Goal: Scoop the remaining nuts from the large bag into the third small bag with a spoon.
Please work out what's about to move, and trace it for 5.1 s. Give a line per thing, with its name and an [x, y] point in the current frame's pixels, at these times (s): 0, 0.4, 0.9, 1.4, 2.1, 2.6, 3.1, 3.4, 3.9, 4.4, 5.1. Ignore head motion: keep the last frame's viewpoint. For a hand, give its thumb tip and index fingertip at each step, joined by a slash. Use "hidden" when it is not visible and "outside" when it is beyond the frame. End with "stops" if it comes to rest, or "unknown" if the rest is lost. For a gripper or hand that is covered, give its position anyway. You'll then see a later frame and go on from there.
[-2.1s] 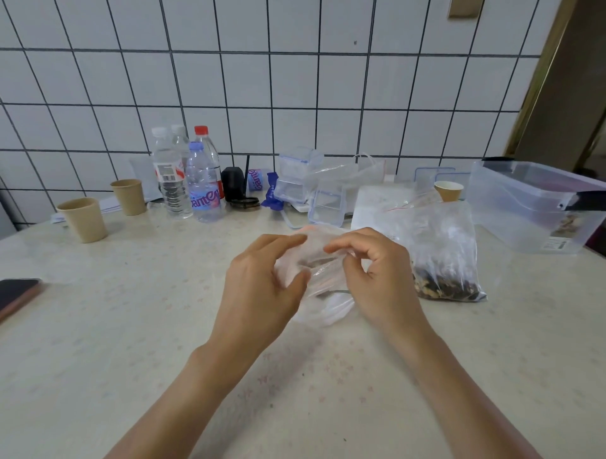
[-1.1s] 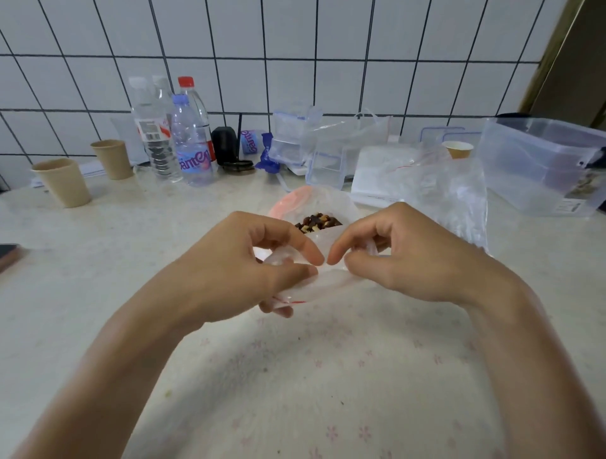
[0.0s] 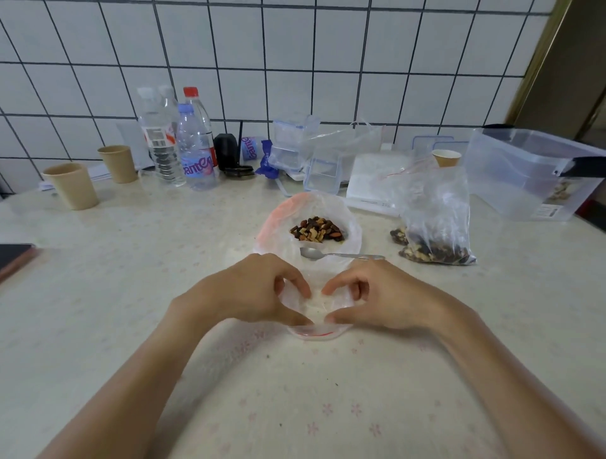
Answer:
small clear zip bag with red seal: [319, 308] [323, 299] [323, 299] [323, 299] [323, 299] [323, 299] [323, 299] [323, 299] [323, 299] [317, 285] [329, 269]
large translucent bag of nuts with orange seal: [311, 230] [311, 230] [311, 230] [311, 232] [309, 227] [311, 222] [314, 216] [312, 216] [319, 189] stops
metal spoon: [339, 255] [339, 255] [339, 255] [349, 234] [336, 188] [339, 197] [342, 205] [341, 205] [346, 193] [360, 191] [363, 200]
left hand: [314, 321]/[311, 295] [299, 218]/[287, 240] [306, 175]/[288, 172] [310, 202]/[314, 209] [300, 191]/[305, 197] [297, 184]/[306, 188] [306, 182]/[313, 188] [311, 189]/[312, 185] [307, 204]/[303, 209] [315, 251]/[309, 255] [321, 224]/[316, 231]
right hand: [323, 321]/[319, 293] [355, 219]/[360, 239] [343, 219]/[363, 233] [358, 224]/[377, 236] [335, 168]/[338, 184] [352, 176]/[347, 190] [351, 194]/[345, 203] [353, 195]/[345, 203] [365, 185]/[354, 191] [389, 173]/[378, 184] [386, 174]/[377, 190]

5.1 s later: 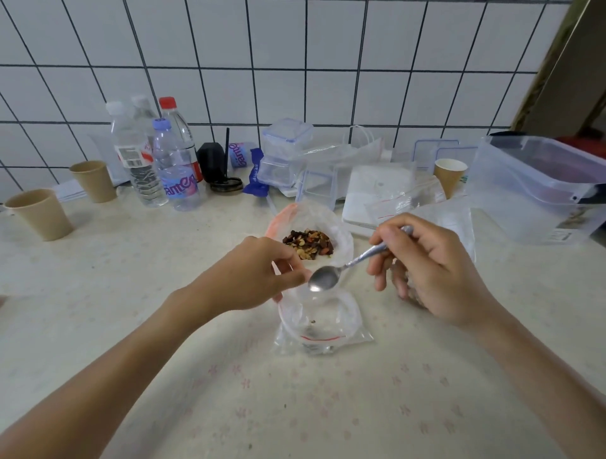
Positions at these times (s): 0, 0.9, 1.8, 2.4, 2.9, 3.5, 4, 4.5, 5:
large translucent bag of nuts with orange seal: [310, 244] [305, 253] [295, 251] stops
metal spoon: [358, 258] [337, 236] [328, 229] [332, 206] [345, 248] [341, 260] [330, 232] [318, 250] [325, 236]
left hand: [311, 274]/[306, 280] [285, 229]/[281, 242] [278, 219]/[272, 216] [272, 237]/[268, 246] [301, 293]/[298, 299] [299, 298]/[298, 292] [277, 236]/[259, 240] [283, 250]/[276, 246] [266, 247]/[270, 239]
right hand: [385, 228]/[374, 248] [356, 214]/[347, 224] [348, 215]/[338, 225] [364, 180]/[352, 194] [358, 202]/[355, 222] [340, 220]/[343, 243] [346, 200]/[341, 218] [336, 230]/[329, 243] [353, 217]/[342, 227]

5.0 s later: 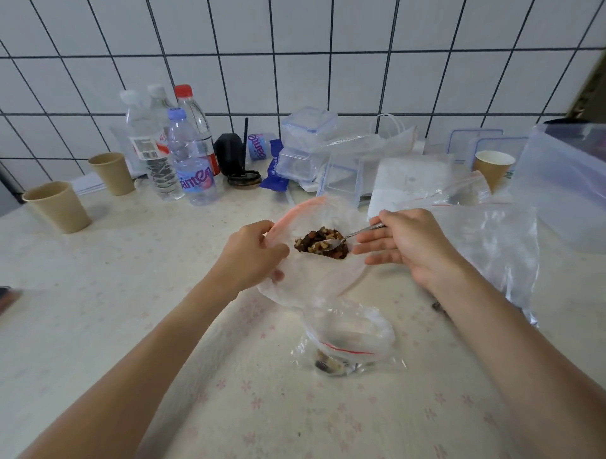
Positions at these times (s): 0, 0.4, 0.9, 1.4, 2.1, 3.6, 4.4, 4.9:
large translucent bag of nuts with orange seal: [315, 251] [315, 251] [316, 255] [311, 253] [306, 250] [306, 250] [301, 253] [308, 252]
metal spoon: [348, 237] [350, 236] [342, 242] [334, 245] [346, 208] [345, 235] [336, 243] [338, 245]
left hand: [283, 247]/[287, 239] [293, 249]/[297, 241] [303, 250]/[307, 246] [295, 248]/[304, 245] [277, 229]/[262, 204] [295, 270]/[292, 289] [280, 234]/[269, 245] [282, 232]/[290, 235]
right hand: [382, 216]/[368, 227] [372, 218]/[360, 231] [359, 227]/[349, 239] [351, 233]/[338, 242] [384, 187]/[366, 202] [374, 190]/[365, 217] [350, 220]/[346, 240] [357, 231]/[342, 244]

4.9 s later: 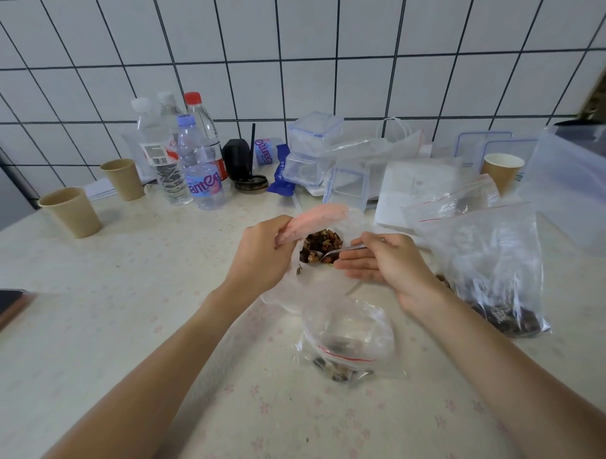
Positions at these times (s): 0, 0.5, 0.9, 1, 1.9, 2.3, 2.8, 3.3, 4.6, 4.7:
large translucent bag of nuts with orange seal: [315, 256] [311, 256] [306, 254] [306, 254] [306, 254] [306, 254] [306, 254] [303, 256] [287, 263] [283, 263]
metal spoon: [345, 249] [348, 241] [365, 221] [376, 224] [393, 323] [389, 292] [342, 260] [328, 262] [329, 251] [328, 250]
left hand: [288, 236]/[297, 239] [275, 233]/[283, 229] [268, 221]/[269, 208] [281, 231]/[282, 225] [308, 290]/[310, 302] [308, 278]/[303, 300] [269, 258]/[249, 256] [265, 258]/[273, 258] [242, 254]/[255, 248] [235, 257]/[248, 246]
right hand: [363, 235]/[349, 248] [375, 225]/[360, 238] [408, 201]/[388, 214] [427, 200]/[404, 216] [424, 296]/[411, 310] [456, 245]/[425, 268] [379, 224]/[367, 248] [350, 238]/[342, 255] [342, 237]/[333, 245] [343, 237]/[334, 245]

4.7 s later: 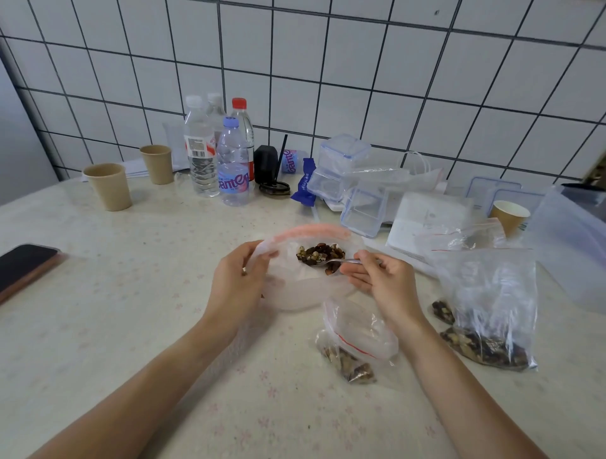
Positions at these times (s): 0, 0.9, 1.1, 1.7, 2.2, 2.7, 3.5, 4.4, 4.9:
metal spoon: [345, 261] [412, 298] [408, 331] [408, 352] [377, 285] [347, 261] [338, 259] [351, 259] [401, 299]
left hand: [261, 252]/[275, 244] [333, 282]/[346, 292] [341, 308]/[338, 313] [324, 317]/[341, 317] [293, 254]/[293, 247] [275, 273]/[277, 246] [293, 281]/[289, 235] [295, 265]/[281, 226] [332, 284]/[329, 286]
right hand: [360, 252]/[351, 258] [475, 281]/[447, 296] [465, 310]/[442, 327] [453, 352]/[433, 356] [433, 264]/[410, 281] [363, 239]/[353, 259] [352, 254]/[346, 255] [377, 259]/[367, 258] [456, 299]/[438, 299]

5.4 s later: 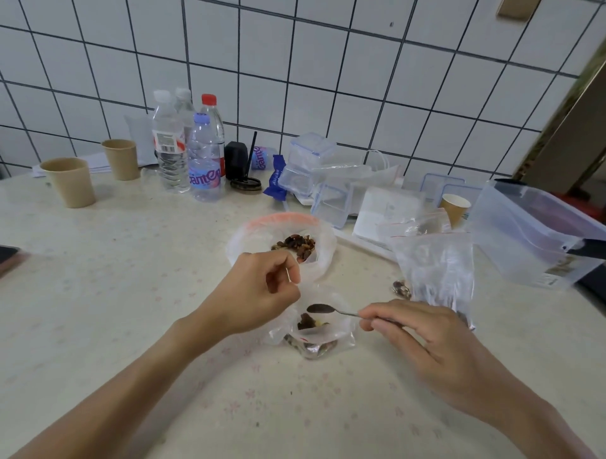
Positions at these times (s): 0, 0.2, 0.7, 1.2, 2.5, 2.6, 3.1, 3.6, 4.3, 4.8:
metal spoon: [346, 313] [353, 299] [328, 245] [297, 249] [314, 248] [321, 248] [357, 282] [359, 322] [335, 253] [304, 254]
left hand: [289, 290]/[296, 289] [281, 289]/[289, 289] [254, 233]/[227, 218] [258, 240]/[262, 235] [252, 231]/[246, 214] [257, 235]/[242, 217] [301, 262]/[289, 283] [304, 278]/[301, 289] [257, 228]/[235, 215] [250, 242]/[254, 238]
right hand: [377, 320]/[357, 317] [387, 296]/[371, 294] [361, 234]/[350, 243] [310, 238]/[303, 244] [332, 246]/[325, 247] [343, 247]/[334, 248] [402, 279]/[386, 280] [392, 341]/[379, 335] [364, 245]/[353, 249] [322, 240]/[314, 249]

